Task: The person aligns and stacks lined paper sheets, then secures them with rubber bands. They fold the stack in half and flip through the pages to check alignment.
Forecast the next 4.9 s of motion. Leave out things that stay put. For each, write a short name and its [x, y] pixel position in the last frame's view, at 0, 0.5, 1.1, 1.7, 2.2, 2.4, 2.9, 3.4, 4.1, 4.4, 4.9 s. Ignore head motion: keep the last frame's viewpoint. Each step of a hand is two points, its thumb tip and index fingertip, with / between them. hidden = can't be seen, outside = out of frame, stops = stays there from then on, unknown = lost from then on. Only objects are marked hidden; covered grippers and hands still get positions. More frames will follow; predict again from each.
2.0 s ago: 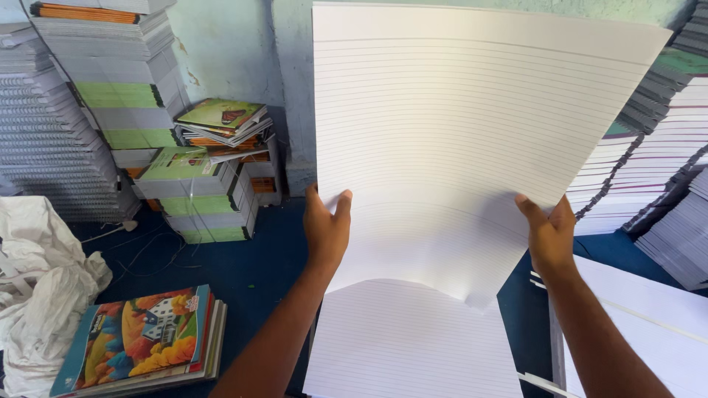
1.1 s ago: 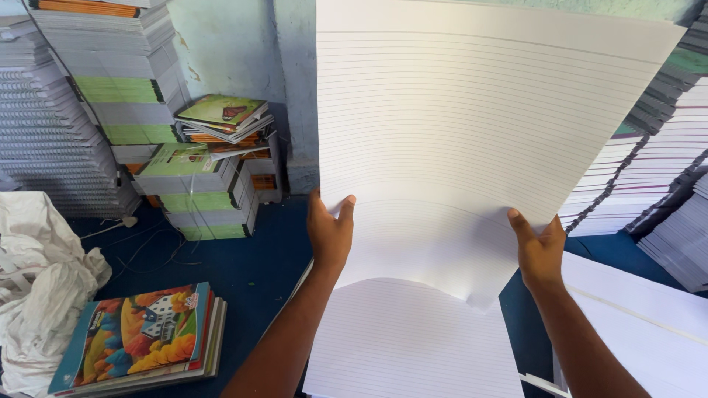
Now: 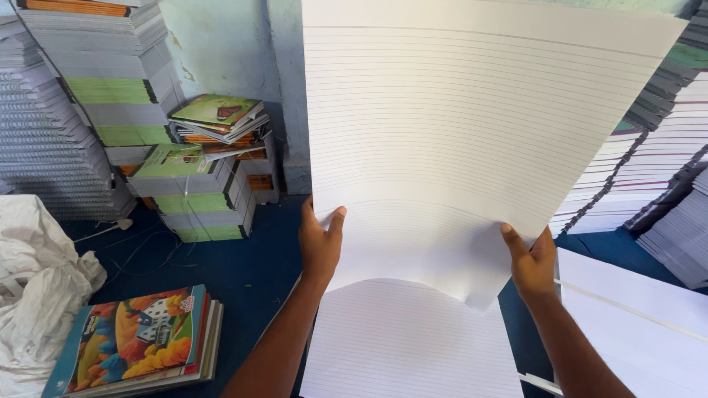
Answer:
sheaf of lined paper sheets: [427, 205] [429, 204] [431, 204] [435, 203] [471, 211] [498, 220] [592, 248] [669, 301] [680, 349] [668, 352] [645, 348]
left hand: [343, 212]/[320, 197] [349, 212]/[326, 197] [351, 218]/[330, 203] [350, 219]/[338, 210] [384, 217]/[370, 207] [410, 218]/[397, 210] [496, 228]/[486, 225] [568, 274]/[550, 271] [587, 321]/[575, 319] [581, 323]/[570, 321] [565, 321]/[548, 319]
right hand: [506, 227]/[514, 216] [505, 235]/[512, 224] [505, 237]/[511, 227] [502, 234]/[506, 225] [541, 242]/[546, 235] [574, 251]/[579, 247] [679, 281]/[683, 280] outside outside outside outside

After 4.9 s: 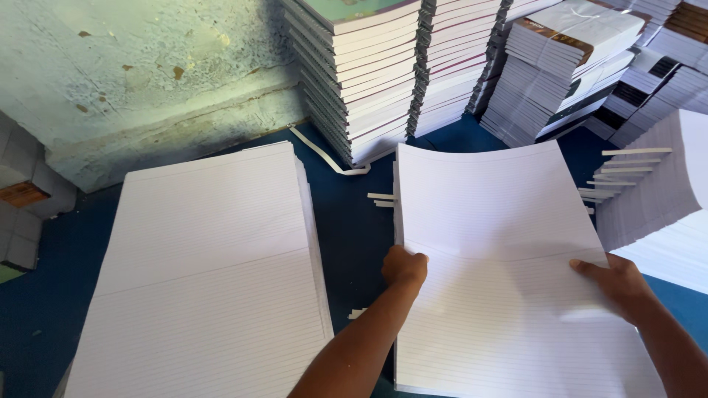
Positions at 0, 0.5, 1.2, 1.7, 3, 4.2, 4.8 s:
sheaf of lined paper sheets: [503, 258] [495, 256] [490, 252] [489, 253] [489, 254] [492, 249] [492, 249]
left hand: [424, 258]/[411, 259] [418, 260]/[403, 260] [417, 255]/[404, 256] [416, 258]/[405, 260] [413, 262]/[392, 259] [406, 323]/[399, 325] [411, 317]/[409, 329]
right hand: [574, 264]/[588, 269] [566, 268]/[582, 274] [563, 265]/[576, 277] [558, 271]/[577, 278] [584, 278]/[595, 288] [629, 337]/[616, 349] [621, 345]/[620, 357]

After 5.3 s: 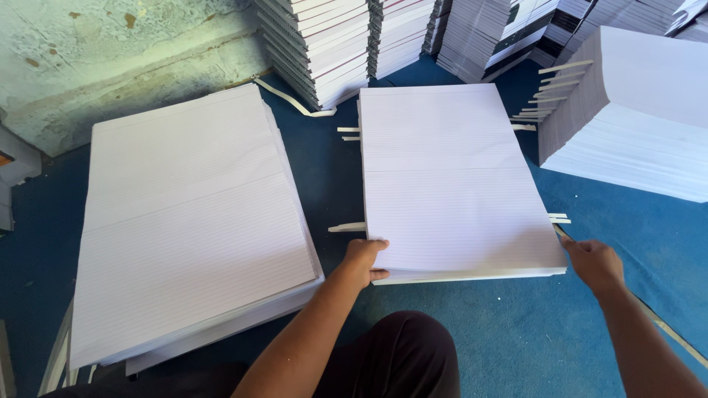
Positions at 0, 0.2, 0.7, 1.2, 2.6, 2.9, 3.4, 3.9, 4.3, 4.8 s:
right hand: [564, 241]/[576, 252] [567, 237]/[566, 257] [516, 259]/[487, 282] [520, 254]/[484, 273] [561, 256]/[562, 265] [564, 257]/[562, 265] [567, 259]/[563, 267] [562, 257]/[565, 266] [566, 246]/[578, 259] [572, 223]/[568, 244]

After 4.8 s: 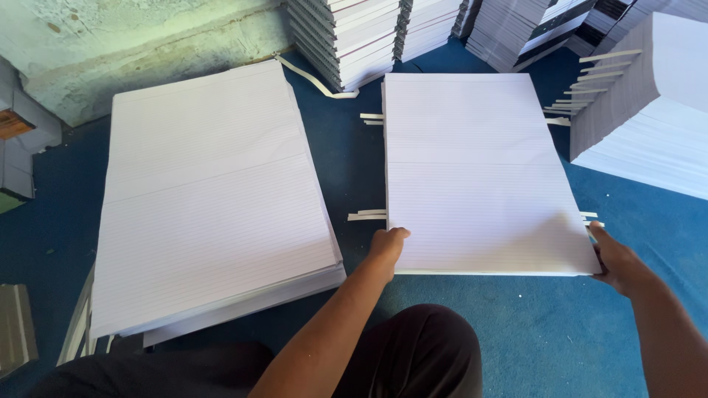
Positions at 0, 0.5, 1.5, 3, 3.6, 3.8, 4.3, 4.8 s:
left hand: [408, 231]/[399, 240] [422, 234]/[412, 239] [410, 195]/[395, 205] [410, 174]/[398, 178] [410, 174]/[401, 179] [416, 165]/[402, 180] [398, 177]/[386, 190] [412, 239]/[405, 248]
right hand: [595, 225]/[587, 246] [593, 222]/[588, 243] [600, 192]/[602, 212] [538, 168]/[561, 183] [538, 170]/[563, 187] [542, 168]/[568, 186] [578, 168]/[588, 188] [577, 213]/[581, 241]

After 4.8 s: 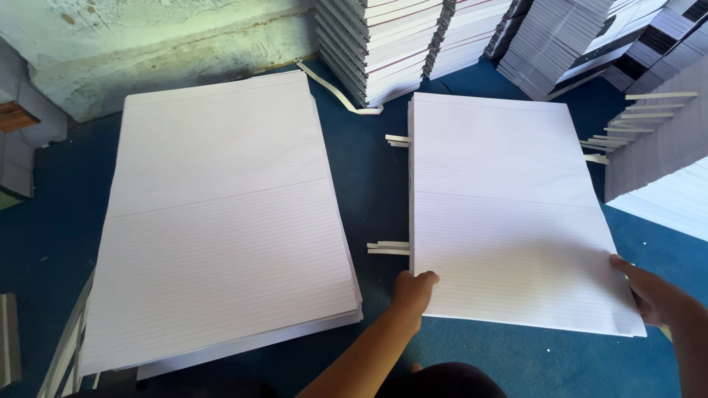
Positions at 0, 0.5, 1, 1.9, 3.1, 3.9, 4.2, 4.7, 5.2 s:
long white paper strip: hidden hidden hidden hidden hidden hidden hidden [109, 267] [82, 295]
long white paper strip: hidden hidden hidden hidden hidden hidden hidden [122, 217] [92, 240]
left hand: [436, 277]/[426, 283] [440, 277]/[425, 282] [449, 278]/[431, 282] [325, 258]/[322, 242] [211, 305]/[217, 295] [107, 260]/[119, 251] [73, 293]/[80, 287] [80, 317]/[85, 316] [78, 312]/[82, 314]
right hand: [615, 258]/[615, 286] [614, 261]/[624, 285] [612, 256]/[625, 265] [530, 197]/[537, 219] [212, 279]/[230, 259] [223, 275]/[236, 253] [228, 272]/[240, 251] stops

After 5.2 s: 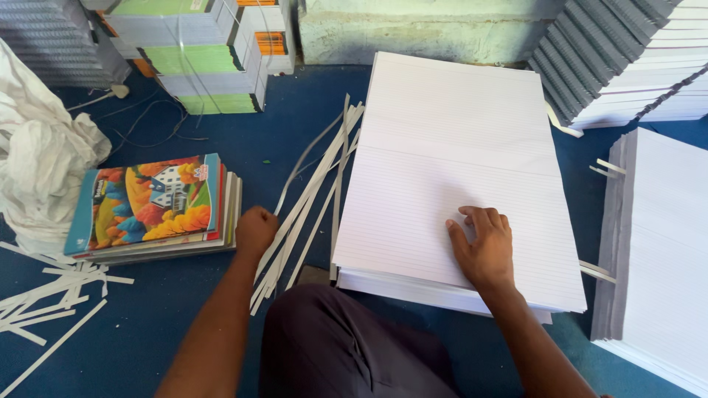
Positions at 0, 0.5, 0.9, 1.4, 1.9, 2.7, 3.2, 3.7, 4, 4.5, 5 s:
long white paper strip: [279, 206] [290, 167] [319, 125] [448, 116] [574, 175] outside outside outside [707, 293] [661, 285] [657, 285]
long white paper strip: [301, 164] [304, 147] [332, 111] [488, 89] [651, 163] [682, 186] [637, 208] [613, 210] [616, 221] [622, 212] [629, 209]
left hand: [274, 218]/[272, 221] [283, 174]/[287, 176] [313, 133]/[318, 134] [434, 124]/[437, 122] [566, 179]/[564, 183] [609, 208]/[602, 205] [601, 242]/[595, 236] [593, 247]/[586, 241] [593, 245]/[587, 241] [587, 231]/[578, 226] [596, 226]/[584, 225]
right hand: [452, 224]/[463, 210] [450, 227]/[462, 213] [453, 225]/[464, 217] [526, 161]/[491, 172] [677, 162]/[658, 168] outside outside outside outside outside outside

